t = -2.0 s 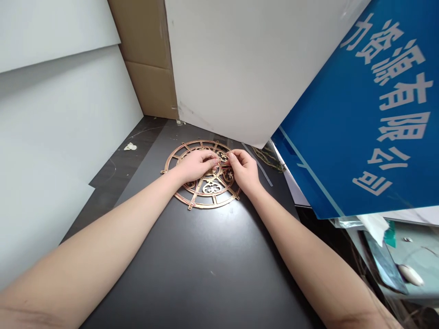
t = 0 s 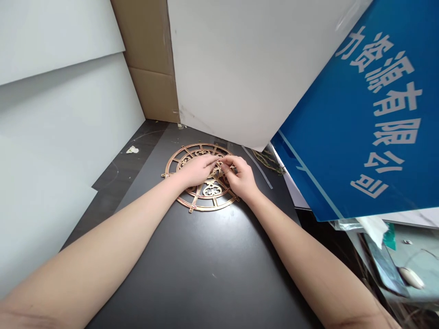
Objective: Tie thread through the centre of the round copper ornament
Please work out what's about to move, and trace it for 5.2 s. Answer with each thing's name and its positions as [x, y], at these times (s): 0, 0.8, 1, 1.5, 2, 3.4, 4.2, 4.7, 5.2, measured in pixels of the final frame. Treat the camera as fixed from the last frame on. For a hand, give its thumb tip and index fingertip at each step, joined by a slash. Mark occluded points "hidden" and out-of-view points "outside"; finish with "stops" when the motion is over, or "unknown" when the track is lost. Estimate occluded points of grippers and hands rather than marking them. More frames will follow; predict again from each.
left hand: [216, 163]/[222, 161] [219, 166]/[218, 171] [218, 169]/[216, 174] [220, 161]/[220, 161] [220, 158]/[220, 158] [221, 161]/[219, 162] [219, 161]/[218, 161] [218, 160]/[218, 161] [218, 155]/[218, 155]
right hand: [222, 166]/[219, 162] [225, 163]/[221, 158] [219, 167]/[216, 163] [225, 165]/[224, 165] [217, 169]/[214, 168] [223, 163]/[221, 163] [227, 161]/[223, 161] [230, 161]/[224, 159] [235, 160]/[230, 156]

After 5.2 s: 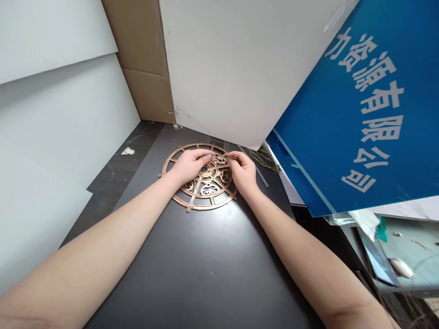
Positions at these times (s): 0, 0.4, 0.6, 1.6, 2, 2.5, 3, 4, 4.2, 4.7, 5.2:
thin gold thread: [219, 156] [220, 154] [221, 153] [217, 156] [213, 150] [203, 140] [209, 155] [206, 163] stops
left hand: [213, 155]/[214, 155] [210, 149]/[210, 152] [207, 149]/[209, 150] [216, 158]/[212, 148] [210, 155]/[210, 148] [200, 150]/[198, 137] [209, 154]/[205, 142] [217, 163]/[214, 161] stops
right hand: [230, 159]/[226, 155] [238, 160]/[233, 155] [240, 160]/[235, 156] [222, 160]/[223, 164] [226, 157]/[226, 160] [234, 155]/[233, 158] [216, 165]/[216, 160] [214, 166]/[213, 168] stops

